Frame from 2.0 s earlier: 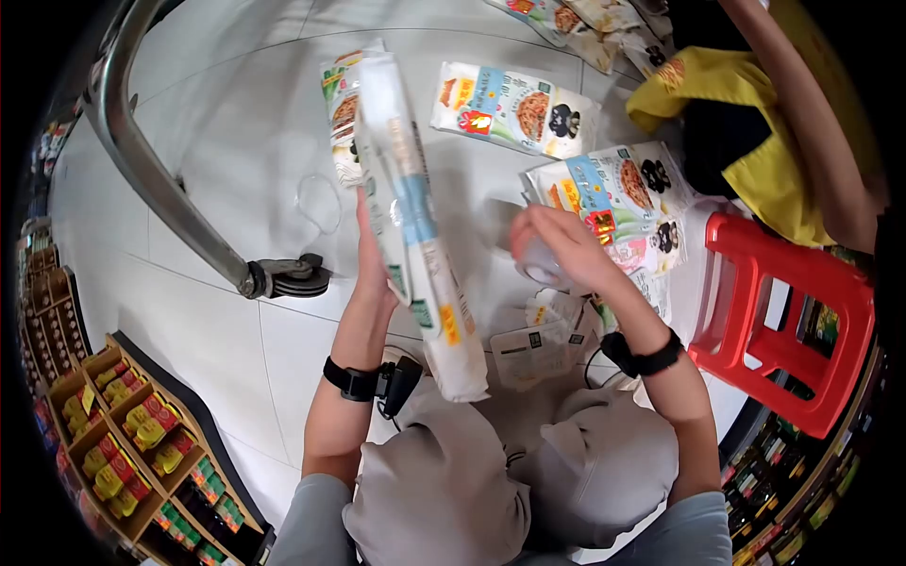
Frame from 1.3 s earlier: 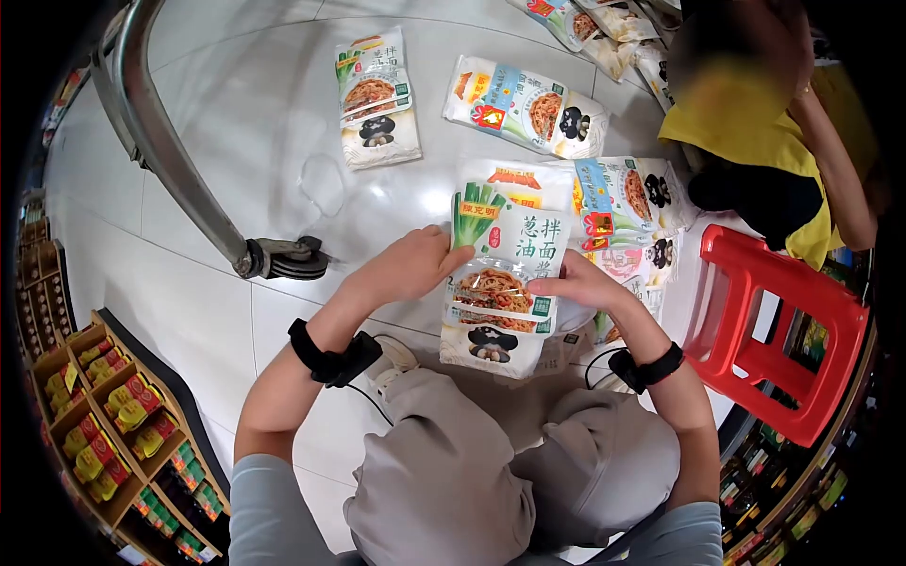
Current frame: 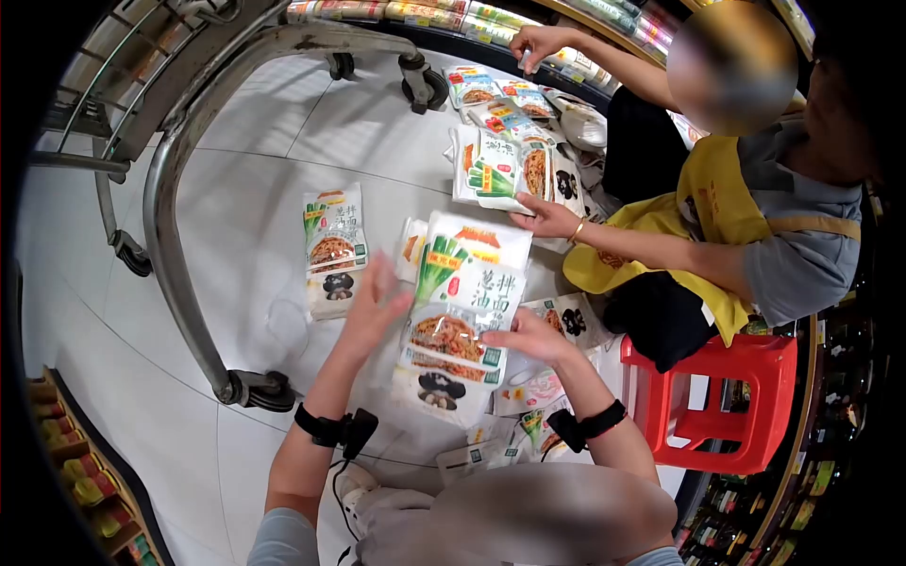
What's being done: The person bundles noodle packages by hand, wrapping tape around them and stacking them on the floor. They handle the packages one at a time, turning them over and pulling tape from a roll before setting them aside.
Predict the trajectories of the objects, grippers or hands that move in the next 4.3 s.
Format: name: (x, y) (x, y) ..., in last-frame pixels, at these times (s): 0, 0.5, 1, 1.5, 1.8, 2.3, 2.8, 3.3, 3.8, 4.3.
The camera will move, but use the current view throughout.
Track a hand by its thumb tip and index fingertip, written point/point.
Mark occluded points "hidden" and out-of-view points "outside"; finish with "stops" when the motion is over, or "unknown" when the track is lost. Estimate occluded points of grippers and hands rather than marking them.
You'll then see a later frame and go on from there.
white noodle package with green scallion sauce packets: (462, 314) (476, 329) (507, 365) (506, 390) (496, 388) (474, 367) (481, 358) (486, 346) (492, 336) (493, 330)
left hand: (412, 301)/(398, 265) (433, 332)/(446, 317) (487, 351)/(493, 340) (458, 387)/(462, 377) (439, 388)/(433, 390) (413, 341)/(410, 347) (431, 338)/(426, 339) (437, 330)/(437, 323) (449, 339)/(449, 323) (444, 334)/(442, 315)
right hand: (482, 335)/(471, 318) (508, 348)/(486, 331) (555, 391)/(521, 346) (543, 410)/(516, 377) (525, 405)/(505, 384) (487, 399)/(484, 377) (498, 381)/(488, 363) (499, 373)/(491, 357) stops

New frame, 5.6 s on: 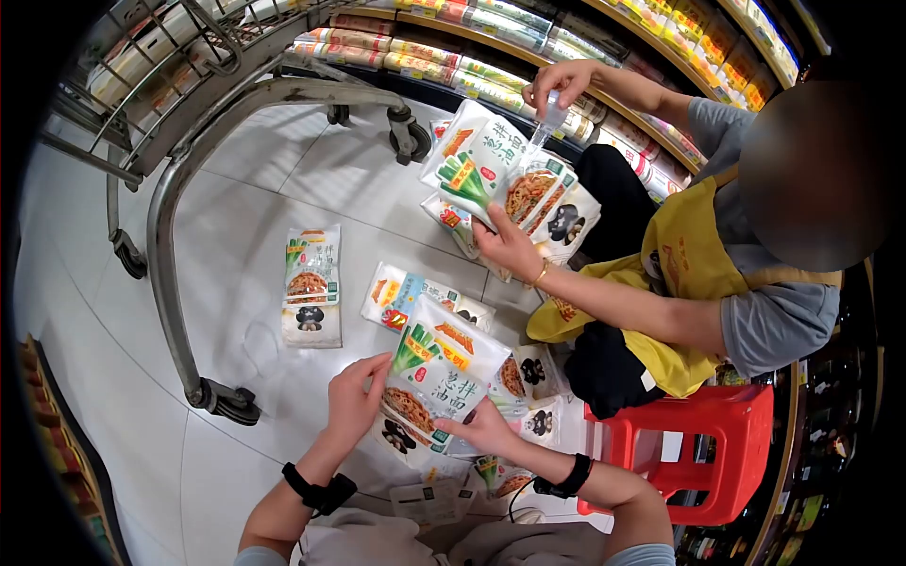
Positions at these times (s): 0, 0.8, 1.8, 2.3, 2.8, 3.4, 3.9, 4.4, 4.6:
white noodle package with green scallion sauce packets: (437, 385) (436, 377) (429, 383) (419, 380) (420, 407) (416, 410) (415, 408) (410, 391) (402, 384)
roll of clear tape: (462, 437) hidden hidden (478, 436) (483, 441) (483, 444) (473, 441) (463, 437) (460, 435)
left hand: (384, 371)/(385, 354) (395, 382)/(395, 356) (391, 386)/(390, 362) (348, 331)/(354, 319) (379, 373)/(404, 377) (376, 405)/(386, 395) (369, 397)/(366, 396) (374, 389)/(366, 369) (363, 374)/(372, 364)
right hand: (438, 419)/(436, 398) (441, 409)/(438, 393) (438, 410)/(434, 398) (452, 399)/(446, 382) (451, 427)/(435, 400) (450, 430)/(430, 399) (442, 424)/(431, 406) (423, 418)/(419, 400) (430, 402)/(424, 388)

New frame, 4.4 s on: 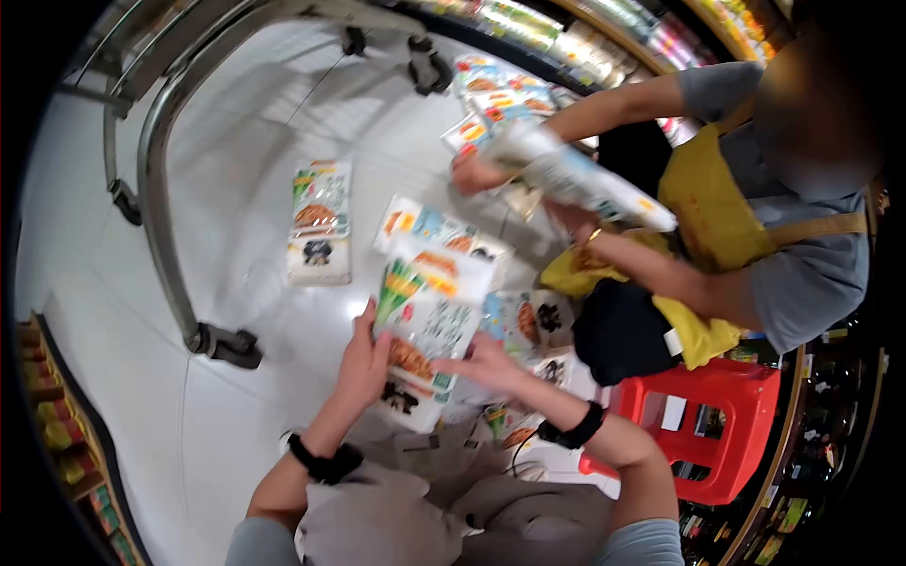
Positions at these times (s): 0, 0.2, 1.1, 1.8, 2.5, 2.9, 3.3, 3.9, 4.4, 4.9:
white noodle package with green scallion sauce packets: (428, 330) (424, 320) (407, 343) (389, 322) (367, 342) (353, 337) stops
roll of clear tape: (478, 384) (475, 383) (473, 383) (498, 332) (415, 345) (382, 357) (376, 373) (399, 365) (425, 350) (418, 351)
left hand: (384, 328)/(376, 305) (372, 310)/(382, 300) (387, 317)/(401, 327) (368, 307)/(356, 304) (355, 335)/(335, 325) (339, 342)/(328, 322) (355, 362)/(355, 362) (307, 321)/(305, 322) (303, 318)/(303, 319) (316, 330)/(322, 325)
right hand: (436, 361)/(432, 342) (445, 344)/(439, 328) (451, 326)/(438, 324) (496, 311)/(495, 264) (416, 351)/(415, 330) (384, 362)/(378, 342) (375, 378)/(369, 354) (392, 361)/(382, 343) (414, 347)/(414, 344) (412, 338)/(412, 335)

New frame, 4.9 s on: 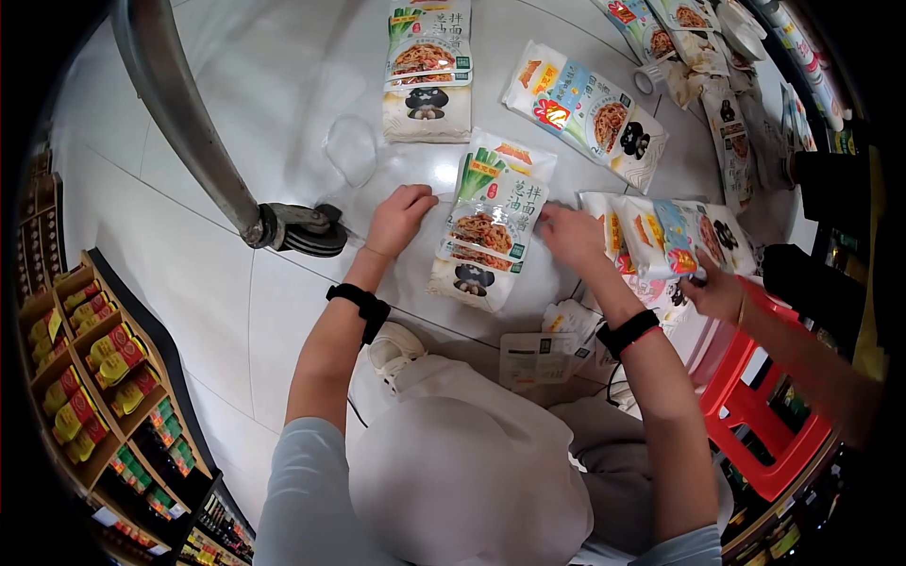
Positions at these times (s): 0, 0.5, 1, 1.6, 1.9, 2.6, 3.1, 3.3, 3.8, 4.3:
white noodle package with green scallion sauce packets: (491, 221) (491, 221) (499, 225) (543, 265) (673, 262) (753, 296) (777, 306) (780, 312) (786, 332) (738, 290)
roll of clear tape: (556, 241) (544, 238) (545, 249) (545, 287) (677, 345) (705, 278) (679, 265) (676, 264) hidden hidden
left hand: (422, 203)/(431, 197) (447, 197)/(448, 188) (452, 194)/(453, 190) (519, 225)/(540, 235) (563, 220)/(595, 226) (603, 230)/(605, 268) (609, 222)/(632, 274) (594, 222)/(645, 244) (618, 255)/(660, 279) (565, 191)/(619, 204)
right hand: (549, 222)/(547, 218) (548, 215)/(541, 217) (538, 220)/(531, 217) (539, 265)/(529, 266) (671, 350)/(650, 327) (691, 281)/(676, 282) (660, 254)/(650, 254) (657, 252)/(646, 255) (604, 257)/(580, 254) (557, 222)/(540, 196)

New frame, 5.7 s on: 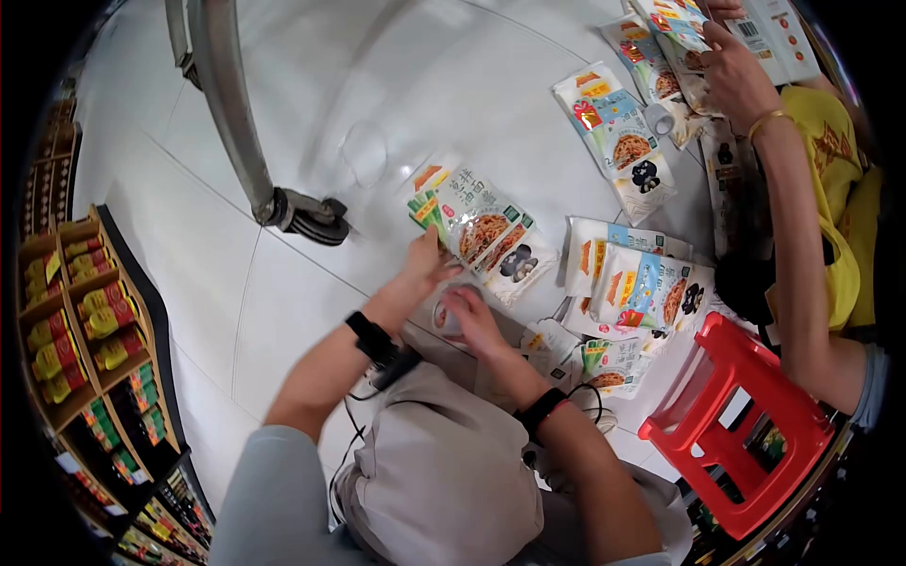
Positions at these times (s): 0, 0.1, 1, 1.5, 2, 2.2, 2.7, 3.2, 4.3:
white noodle package with green scallion sauce packets: (478, 226) (479, 228) (463, 222) (463, 214) (468, 235) (465, 246) (499, 262) (493, 239) (553, 229)
roll of clear tape: (453, 310) (451, 318) (450, 225) (540, 193) (565, 205) (585, 225) (589, 236) (593, 250) hidden
left hand: (429, 220)/(444, 225) (435, 221)/(446, 233) (444, 241)/(450, 239) (452, 210)/(452, 207) (430, 206)/(447, 198) (420, 204)/(456, 206) (428, 201)/(496, 211) (479, 194)/(521, 196) (584, 229)/(659, 253)
right hand: (449, 295)/(447, 289) (440, 305)/(444, 297) (462, 233)/(452, 215) (531, 198)/(532, 191) (547, 201)/(553, 202) (565, 223)/(561, 218) (535, 239)/(524, 234) (581, 235)/(555, 243) (532, 258)/(491, 231)

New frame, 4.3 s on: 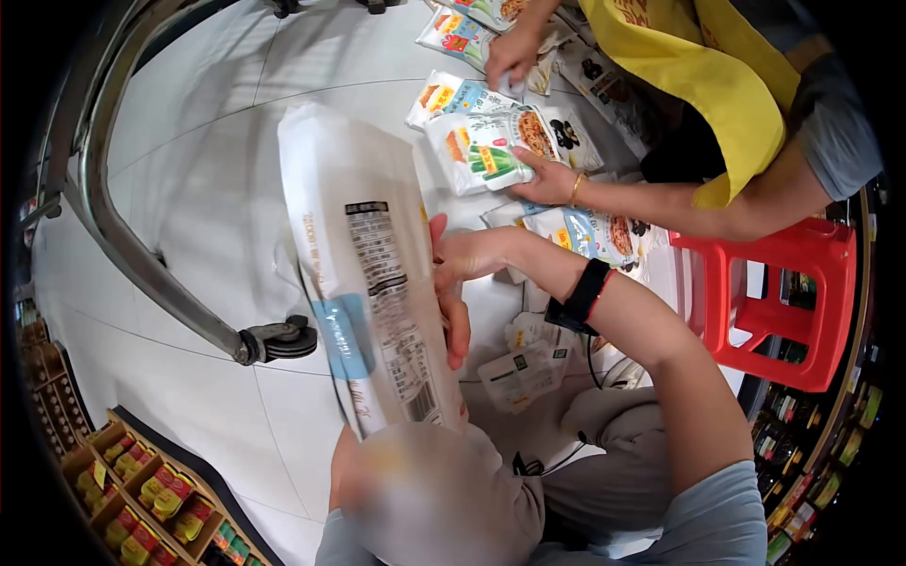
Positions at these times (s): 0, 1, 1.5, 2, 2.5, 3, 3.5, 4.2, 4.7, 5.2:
white noodle package with green scallion sauce packets: (371, 276) (489, 310) (412, 313) (414, 309) (414, 300) (412, 294) (403, 301) (410, 306) (453, 291) (377, 291)
roll of clear tape: hidden (403, 287) (417, 275) (428, 267) (419, 259) (450, 253) (465, 270) hidden hidden (447, 245)
left hand: (388, 263)/(493, 226) (406, 310)/(373, 243) (386, 305)/(362, 264) (392, 262)/(431, 263) (377, 277)/(387, 294) (390, 277)/(389, 283) (378, 287)/(387, 285) (376, 296)/(393, 289) (414, 282)/(430, 275) (339, 288)/(357, 282)
right hand: (422, 289)/(395, 282) (449, 289)/(425, 288) (461, 321)/(445, 314) (410, 300)/(419, 287) (398, 295)/(406, 287) (445, 282)/(445, 272) (461, 287)/(462, 286) (423, 289)/(414, 286) (455, 305)/(439, 297) (455, 269)/(434, 254)

